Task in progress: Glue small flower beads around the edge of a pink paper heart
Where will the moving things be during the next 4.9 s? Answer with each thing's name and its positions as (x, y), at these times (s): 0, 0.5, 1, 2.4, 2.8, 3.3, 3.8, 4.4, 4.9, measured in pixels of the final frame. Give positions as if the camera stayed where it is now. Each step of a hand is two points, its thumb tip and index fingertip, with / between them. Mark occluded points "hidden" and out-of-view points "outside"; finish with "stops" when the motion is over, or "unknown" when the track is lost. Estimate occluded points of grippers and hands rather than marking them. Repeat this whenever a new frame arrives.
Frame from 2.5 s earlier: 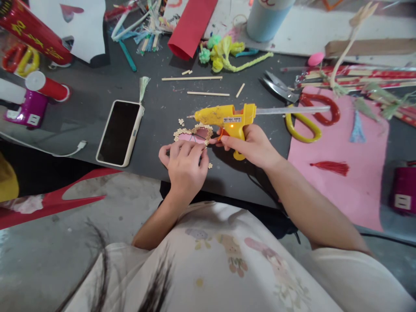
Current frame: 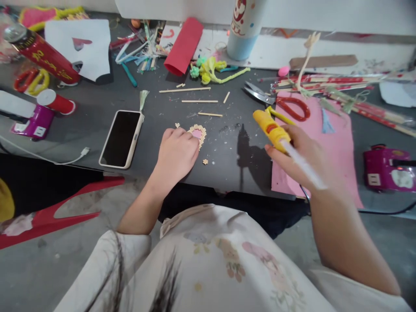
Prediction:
yellow hot glue gun: (274, 132) (254, 144) (251, 144) (252, 134) stops
pink paper heart with flower bead border: (196, 134) (195, 133) (196, 134) (196, 133) (196, 134) (196, 133) (192, 139) (188, 141) (188, 141)
left hand: (197, 146)/(196, 152) (197, 144)/(198, 152) (194, 145)/(194, 152) (200, 145)/(196, 148) (200, 143)/(198, 148) (200, 140)/(197, 147) (184, 147)/(184, 153) (180, 157)/(180, 164) (200, 168)/(195, 173)
right hand: (266, 147)/(270, 134) (264, 156)/(262, 144) (255, 154)/(252, 139) (217, 146)/(207, 146) (217, 150)/(207, 151) (216, 151)/(208, 152) (216, 151)/(206, 150) (219, 150)/(207, 150) (220, 152)/(213, 151)

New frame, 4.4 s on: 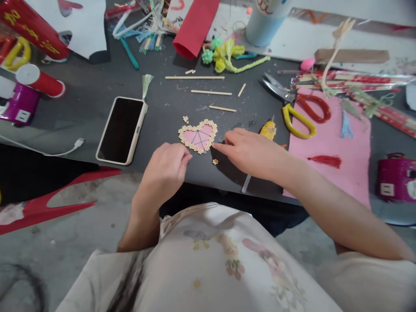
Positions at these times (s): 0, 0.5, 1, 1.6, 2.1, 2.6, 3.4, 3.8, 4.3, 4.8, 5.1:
left hand: (189, 156)/(188, 163) (210, 168)/(204, 173) (205, 162)/(205, 160) (208, 154)/(204, 146) stops
right hand: (231, 150)/(217, 148) (234, 153)/(224, 150) (230, 155)/(222, 149) (230, 148)/(218, 143) (232, 150)/(220, 143) (233, 150)/(222, 143) (232, 143)/(216, 135) (231, 143)/(218, 138) (230, 148)/(216, 144) (228, 151)/(215, 148) (226, 155)/(212, 150)

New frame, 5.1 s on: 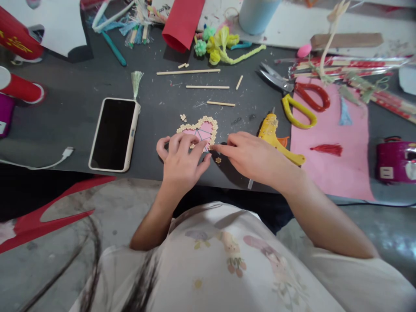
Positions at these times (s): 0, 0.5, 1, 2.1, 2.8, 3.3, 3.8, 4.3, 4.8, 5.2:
pink paper heart with flower bead border: (200, 132) (199, 134) (199, 134) (197, 136) (195, 140) (196, 140) (196, 140) (198, 138) (202, 135) (204, 135)
left hand: (207, 153)/(207, 143) (202, 157)/(202, 149) (199, 155)/(201, 147) (173, 136)/(179, 131) (166, 146)/(178, 141) (166, 144)/(177, 140) (165, 141)/(176, 137) (177, 143)/(184, 139) (206, 155)/(203, 150) (204, 154)/(205, 148)
right hand: (229, 152)/(213, 148) (229, 153)/(213, 149) (233, 156)/(229, 155) (213, 130)/(215, 132) (188, 128)/(189, 125) (188, 127)/(189, 126) (188, 127)/(189, 125) (216, 127)/(214, 126) (239, 153)/(238, 151) (253, 159)/(250, 156)

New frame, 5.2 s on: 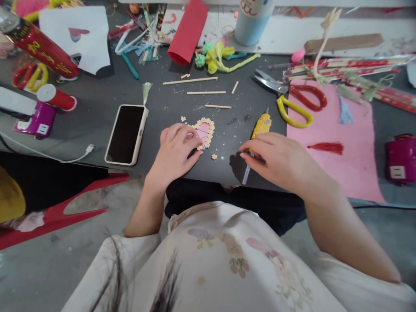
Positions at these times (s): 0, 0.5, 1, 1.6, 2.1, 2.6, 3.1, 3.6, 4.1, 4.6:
pink paper heart with flower bead border: (202, 133) (203, 133) (203, 133) (195, 135) (194, 139) (195, 139) (194, 139) (195, 135) stops
left hand: (201, 151)/(202, 146) (201, 150)/(200, 148) (201, 150)/(200, 148) (173, 139)/(176, 135) (169, 140)/(173, 134) (170, 140)/(175, 135) (172, 141)/(178, 128) (176, 141)/(179, 126) stops
right hand: (244, 154)/(243, 153) (245, 156)/(243, 156) (244, 156)/(241, 157) (214, 138)/(216, 140) (187, 127)/(186, 127) (186, 127)/(187, 128) (186, 126)/(188, 128) (199, 115)/(197, 115) (216, 120)/(216, 120) (208, 123)/(209, 121)

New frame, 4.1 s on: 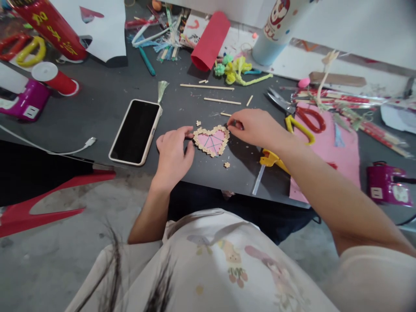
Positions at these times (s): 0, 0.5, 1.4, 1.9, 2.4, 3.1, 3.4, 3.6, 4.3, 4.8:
right hand: (231, 128)/(229, 129) (223, 130)/(223, 129) (225, 129)/(224, 126) (223, 129)/(223, 130) (222, 124)/(224, 127) (223, 130)/(222, 129) (224, 129)/(222, 128) (224, 129)/(221, 128) (228, 134)/(221, 127) (229, 133)/(221, 127)

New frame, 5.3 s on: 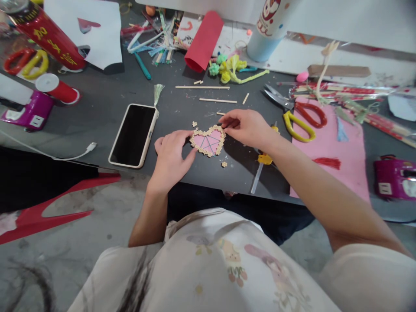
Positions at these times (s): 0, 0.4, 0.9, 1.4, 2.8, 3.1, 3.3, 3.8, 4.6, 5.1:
left hand: (193, 150)/(195, 135) (189, 145)/(193, 133) (189, 146)/(192, 134) (194, 147)/(200, 141) (199, 154)/(206, 143) (207, 155)/(211, 152) stops
right hand: (228, 131)/(218, 126) (226, 132)/(218, 126) (215, 133)/(210, 128) (206, 135)/(206, 133) (219, 148)/(217, 148) (219, 155)/(215, 153) stops

